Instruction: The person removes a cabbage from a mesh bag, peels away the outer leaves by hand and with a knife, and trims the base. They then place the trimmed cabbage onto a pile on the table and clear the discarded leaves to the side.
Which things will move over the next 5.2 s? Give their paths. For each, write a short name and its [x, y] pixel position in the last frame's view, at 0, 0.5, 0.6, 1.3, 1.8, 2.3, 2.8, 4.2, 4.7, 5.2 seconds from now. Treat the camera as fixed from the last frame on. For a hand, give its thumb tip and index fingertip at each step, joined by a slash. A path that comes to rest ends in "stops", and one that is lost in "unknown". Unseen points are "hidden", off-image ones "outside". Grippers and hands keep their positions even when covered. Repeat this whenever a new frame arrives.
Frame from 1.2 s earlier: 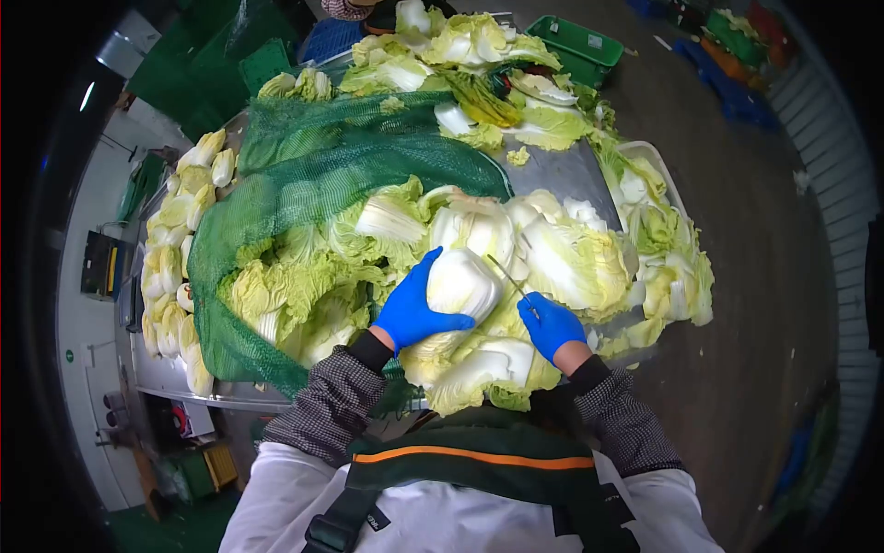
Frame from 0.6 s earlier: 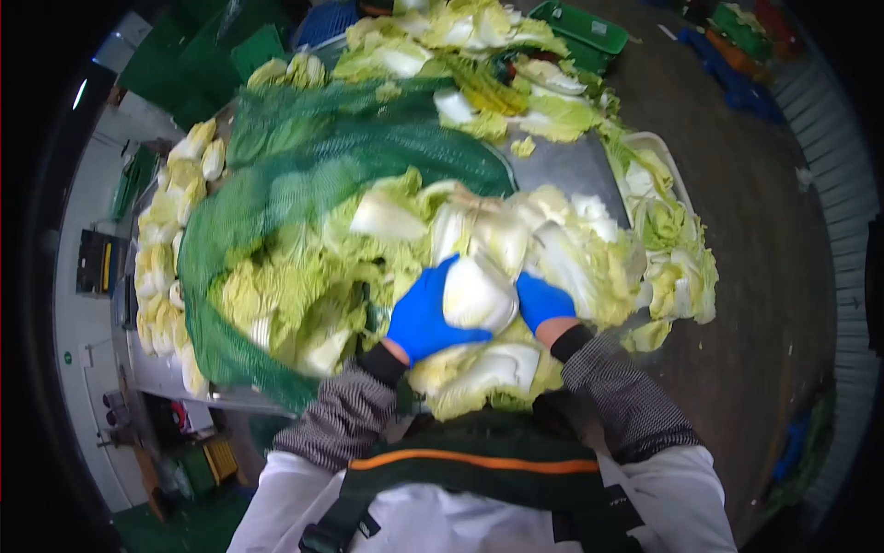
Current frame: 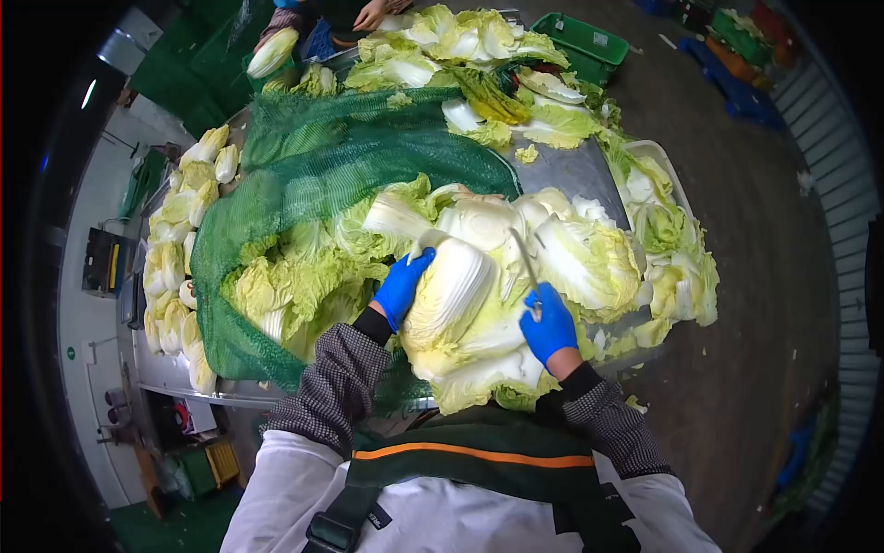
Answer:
pale napa cabbage head: [446, 294] [446, 267] [444, 273] [489, 263] [459, 283] [447, 294] [424, 258] [440, 282] [428, 284] [452, 278]
steel-bladed knife: [529, 270] [489, 201] [501, 204] [549, 217] [510, 220] [494, 217] [419, 263] [502, 212] [476, 210] [466, 237]
left hand: [429, 253]/[440, 254] [393, 232]/[420, 219] [395, 233]/[420, 221] [493, 276]/[436, 190] [456, 300]/[428, 216] [390, 260]/[427, 247] [381, 231]/[405, 216] [383, 249]/[428, 233] [382, 228]/[445, 218] [456, 272]/[413, 221]
right hand: [521, 313]/[532, 298] [476, 264]/[499, 209] [483, 264]/[497, 218] [536, 263]/[546, 214] [517, 278]/[519, 223] [492, 273]/[496, 229] [450, 313]/[466, 263] [489, 275]/[516, 215] [473, 266]/[488, 231] [474, 294]/[495, 226]

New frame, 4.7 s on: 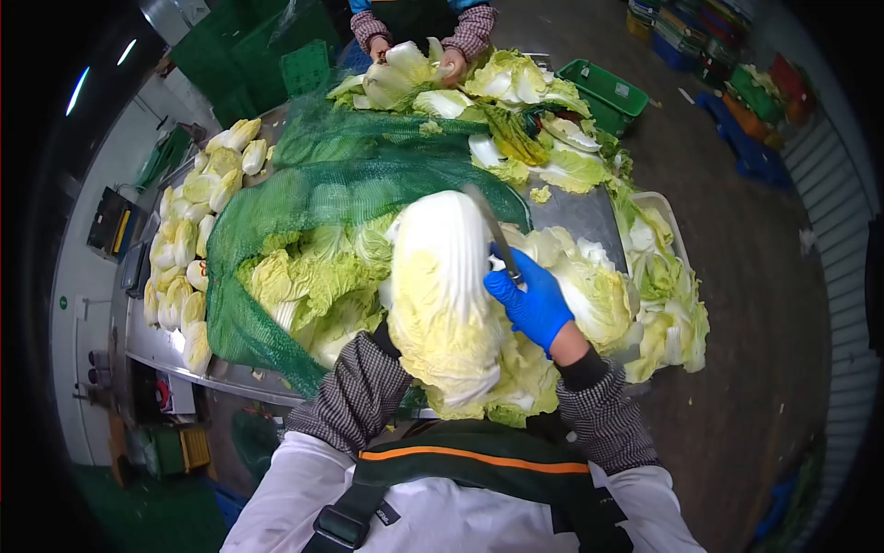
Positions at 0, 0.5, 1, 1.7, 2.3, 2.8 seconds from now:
pale napa cabbage head: [445, 293] [465, 293] [474, 299] [457, 293] [435, 271] [375, 259]
steel-bladed knife: [496, 235] [482, 258] [535, 250] [493, 252] [493, 241] [406, 213]
white-ribbed cabbage leaf: hidden hidden hidden hidden [447, 362] [377, 340]
left hand: [412, 238]/[467, 239] [470, 287]/[436, 238] [454, 274]/[450, 247] [446, 287]/[446, 227] [385, 235]/[438, 227] [323, 218]/[365, 203]
right hand: [488, 281]/[502, 256] [483, 309]/[508, 252] [522, 297]/[530, 257] [490, 309]/[499, 246] [480, 294]/[502, 233] [413, 278]/[421, 241]

